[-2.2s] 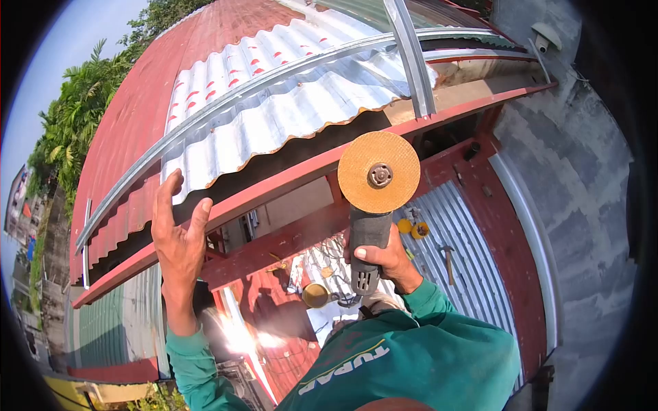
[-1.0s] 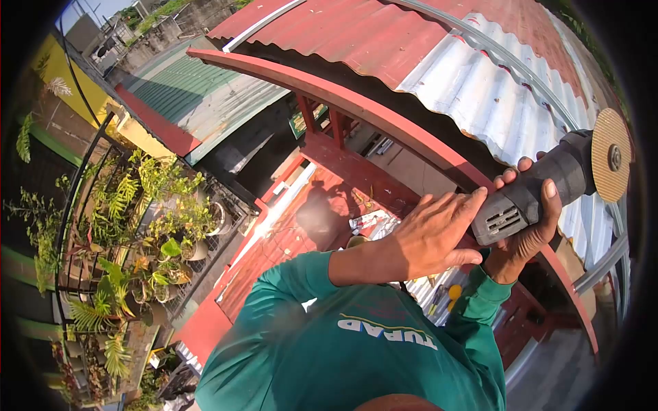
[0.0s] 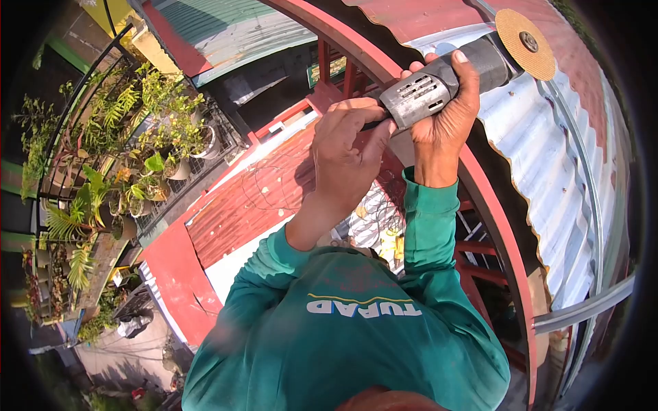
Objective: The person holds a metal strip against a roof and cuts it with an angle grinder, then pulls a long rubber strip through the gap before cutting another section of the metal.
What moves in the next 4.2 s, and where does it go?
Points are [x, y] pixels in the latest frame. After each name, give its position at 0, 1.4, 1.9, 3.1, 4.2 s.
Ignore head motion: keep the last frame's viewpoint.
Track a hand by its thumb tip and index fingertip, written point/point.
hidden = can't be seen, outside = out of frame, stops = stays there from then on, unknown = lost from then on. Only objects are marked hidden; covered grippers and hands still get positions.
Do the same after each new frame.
corded angle grinder with orange disc: [465, 72] [615, 198] hidden outside outside
left hand: [388, 129]/[379, 116] [305, 55]/[293, 40] outside [250, 29]/[244, 32] [292, 42]/[288, 42]

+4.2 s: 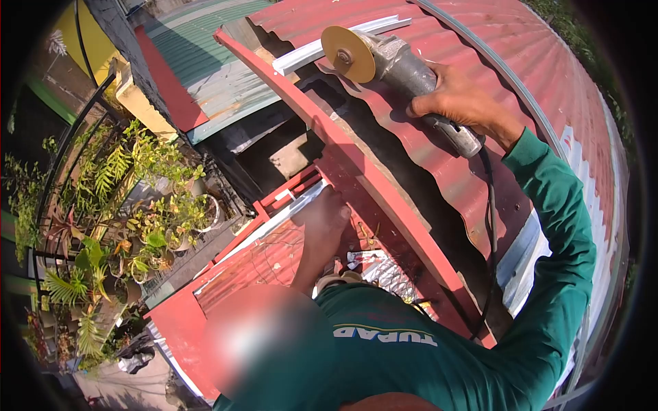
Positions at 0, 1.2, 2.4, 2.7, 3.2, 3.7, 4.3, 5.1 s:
left hand: [347, 209]/[332, 188] [391, 197]/[357, 159] [391, 198]/[359, 159] [391, 197]/[358, 158] [394, 198]/[355, 160] [440, 163]/[401, 105] [446, 147]/[397, 96] unknown

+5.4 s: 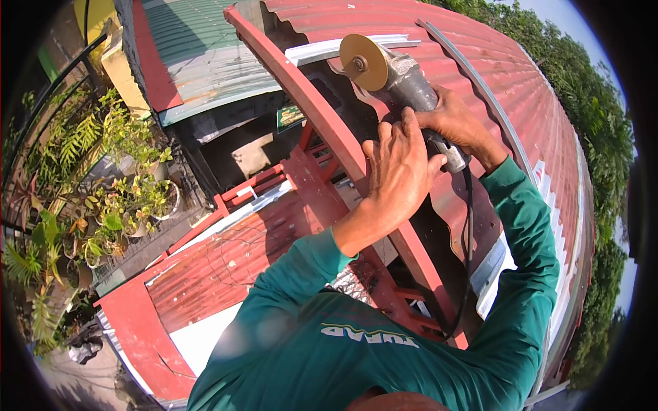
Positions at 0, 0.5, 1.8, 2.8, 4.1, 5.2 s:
left hand: [438, 161]/[406, 110] [438, 162]/[405, 111] [440, 161]/[405, 111] [440, 162]/[406, 113] [443, 223]/[437, 203] [435, 239]/[432, 230]
right hand: [408, 121]/[415, 99] [409, 119]/[413, 98] [410, 122]/[413, 96] [408, 123]/[411, 96] [415, 129]/[414, 101] [417, 135]/[417, 113]

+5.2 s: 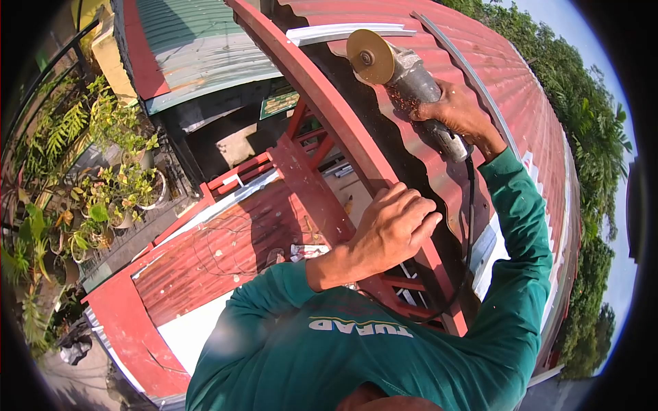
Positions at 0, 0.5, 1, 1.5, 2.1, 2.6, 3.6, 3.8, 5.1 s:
corded angle grinder with orange disc: [412, 81] [415, 81] [414, 81] [420, 86] [425, 96] [430, 103] [441, 118] [440, 118] [447, 126]
left hand: [436, 217]/[434, 207] [433, 215]/[431, 204] [451, 291]/[478, 268] [473, 377]/[462, 360] [463, 390]/[456, 374] [461, 393]/[457, 375] [459, 400]/[465, 383] [459, 398]/[465, 379] [461, 388]/[476, 368]
right hand: [417, 117]/[416, 98] [419, 117]/[418, 99] [419, 118]/[421, 99] [422, 120]/[424, 102] [428, 130]/[426, 111] [434, 141]/[432, 117] [446, 155]/[444, 135] [445, 154]/[442, 132] [451, 163]/[449, 139]

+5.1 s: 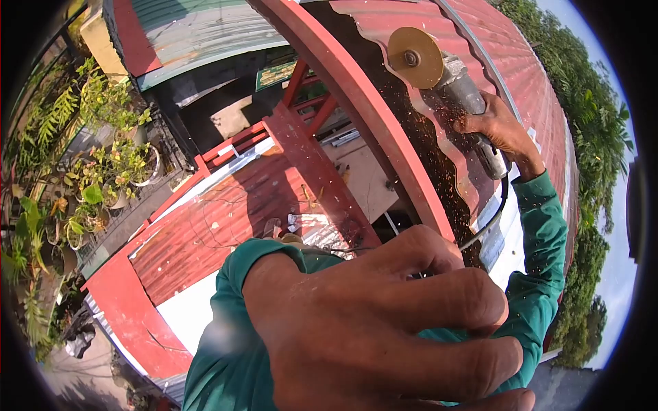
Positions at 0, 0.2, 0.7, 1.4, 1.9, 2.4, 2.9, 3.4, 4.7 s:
corded angle grinder with orange disc: [456, 88] [457, 90] [478, 94] [418, 35] [417, 31] [416, 33] [414, 32] [413, 31] [462, 96]
left hand: [501, 364]/[519, 338] [501, 364]/[519, 338] [507, 352]/[530, 329] [434, 216]/[458, 181] [373, 94]/[368, 76] [371, 100]/[368, 85] [382, 110]/[379, 98] [396, 125]/[395, 113] [413, 179]/[407, 146]
right hand: [461, 126]/[457, 103] [461, 131]/[458, 104] [479, 133]/[477, 111] [425, 64]/[426, 55] [421, 63]/[425, 54] [422, 65]/[422, 53] [420, 62]/[419, 51] [420, 60]/[416, 50] [464, 130]/[461, 110]

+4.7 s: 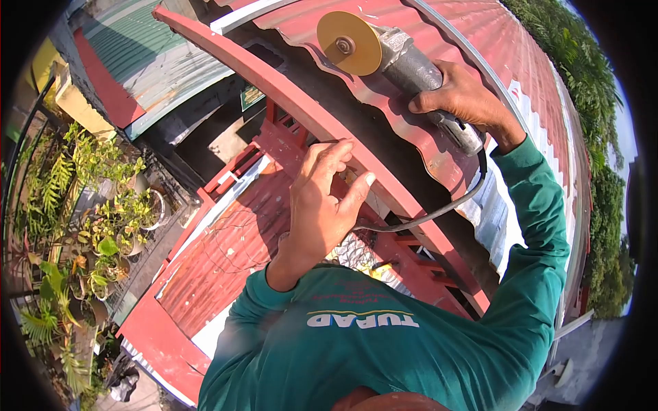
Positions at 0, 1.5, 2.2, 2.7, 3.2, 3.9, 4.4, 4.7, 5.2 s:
corded angle grinder with orange disc: [408, 70] [391, 61] [392, 67] [399, 72] [407, 78] [418, 83] [420, 82] [426, 88] [429, 88]
right hand: [418, 106]/[414, 84] [404, 98]/[401, 80] [407, 106]/[400, 86] [414, 112]/[403, 93] [420, 118]/[413, 99] [434, 123]/[424, 97] [433, 123]/[426, 93] [439, 129]/[428, 97] [441, 137]/[433, 94]

